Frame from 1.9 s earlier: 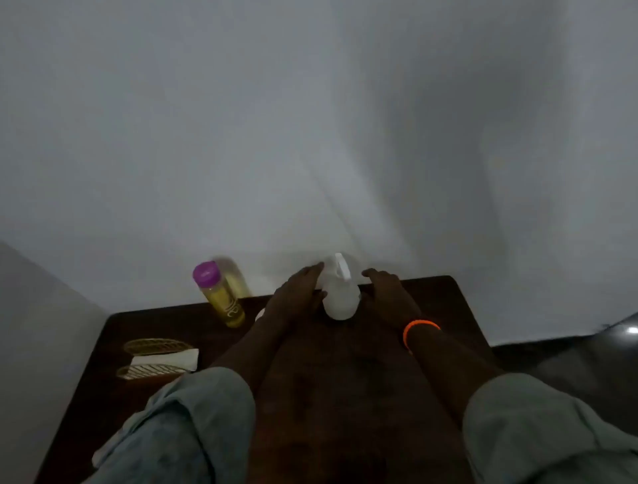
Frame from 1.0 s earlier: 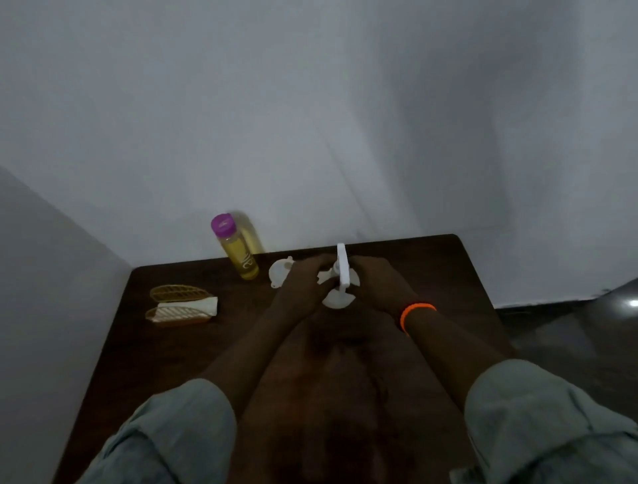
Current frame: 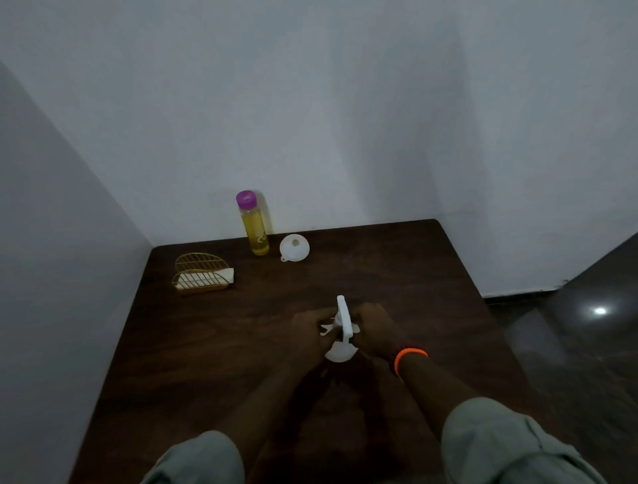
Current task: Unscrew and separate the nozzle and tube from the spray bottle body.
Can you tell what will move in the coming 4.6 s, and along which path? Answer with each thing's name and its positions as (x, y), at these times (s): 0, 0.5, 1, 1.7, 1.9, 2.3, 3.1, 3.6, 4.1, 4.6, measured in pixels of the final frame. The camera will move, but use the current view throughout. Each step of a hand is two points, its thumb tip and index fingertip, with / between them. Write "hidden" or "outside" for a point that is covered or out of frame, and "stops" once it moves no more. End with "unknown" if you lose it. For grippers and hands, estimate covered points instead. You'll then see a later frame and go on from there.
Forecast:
white spray nozzle with tube: (344, 317) (344, 319) (344, 318) (344, 319) (344, 319) (343, 316) (353, 280) (285, 262) (231, 280) (186, 303)
left hand: (309, 313)/(314, 313) (340, 329)/(333, 312) (341, 331)/(338, 320) unknown

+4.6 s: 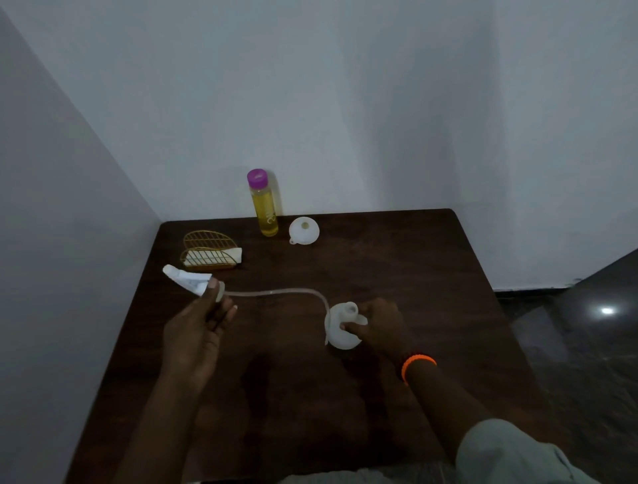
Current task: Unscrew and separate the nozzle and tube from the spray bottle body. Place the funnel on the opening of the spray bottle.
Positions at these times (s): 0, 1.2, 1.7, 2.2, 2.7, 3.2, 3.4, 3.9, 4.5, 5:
white spray nozzle with tube: (193, 281) (239, 338) stops
white plastic funnel: (304, 231) (304, 231) (304, 231) (304, 231) (306, 228) (331, 249) (344, 266) (352, 290) (351, 301) (349, 298)
left hand: (217, 287)/(218, 284) (251, 334)/(253, 362) (277, 305)/(278, 308) (285, 247)/(285, 247) (290, 230)/(291, 227) (307, 245)/(312, 237) (319, 262)/(326, 255) (326, 285)/(333, 282) (325, 296)/(332, 293) (322, 290)/(329, 297)
right hand: (341, 323)/(351, 319) (336, 327)/(349, 311) (390, 317)/(384, 290) (333, 248)/(332, 236) (320, 227)/(317, 221) (353, 242)/(347, 242) (368, 259)/(361, 262) (377, 280)/(369, 286) (374, 292)/(366, 295) (383, 269)/(379, 291)

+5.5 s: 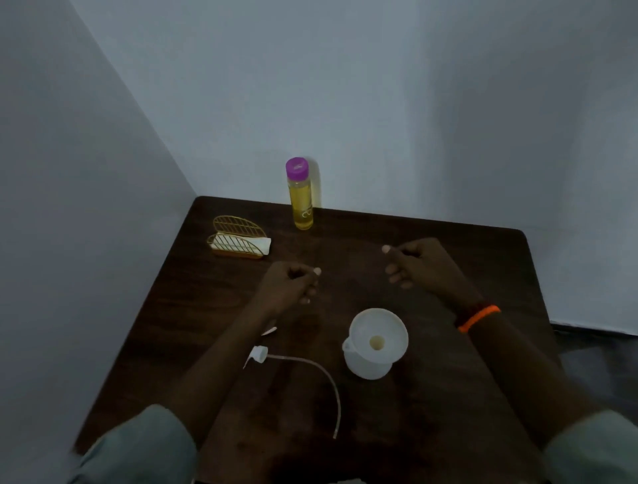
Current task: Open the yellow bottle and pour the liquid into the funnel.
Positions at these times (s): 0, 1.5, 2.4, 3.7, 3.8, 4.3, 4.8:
clear bottle of yellow liquid: (301, 202) (332, 221) (339, 239) (335, 250) (330, 251) (333, 249) (339, 250)
purple bottle cap: (297, 169) (330, 180) (335, 191) (337, 199) (328, 201) (330, 199) (337, 203)
left hand: (316, 270)/(320, 276) (342, 192)/(323, 158) (344, 195)/(317, 149) (346, 213)/(328, 172) (351, 214)/(333, 168) (350, 211)/(328, 169) (340, 221)/(324, 178)
right hand: (386, 249)/(387, 262) (324, 212)/(330, 201) (319, 232)/(333, 213) (320, 244)/(329, 219) (314, 246)/(324, 216) (320, 244)/(327, 217) (326, 247)/(332, 222)

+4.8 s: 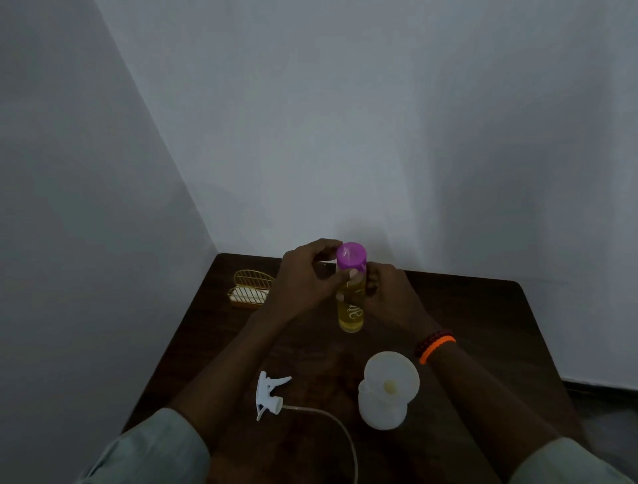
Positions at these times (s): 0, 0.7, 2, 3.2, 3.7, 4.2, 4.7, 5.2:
clear bottle of yellow liquid: (351, 297) (359, 297) (438, 323) (450, 381) (457, 382) stops
purple bottle cap: (351, 255) (307, 278) (311, 353) stops
left hand: (354, 271)/(339, 237) (319, 289)/(306, 266) (364, 368)/(367, 378) (372, 384)/(373, 377) stops
right hand: (341, 294)/(345, 273) (348, 303)/(353, 281) (425, 331)/(435, 303) (439, 399)/(437, 345) (436, 396)/(427, 340) stops

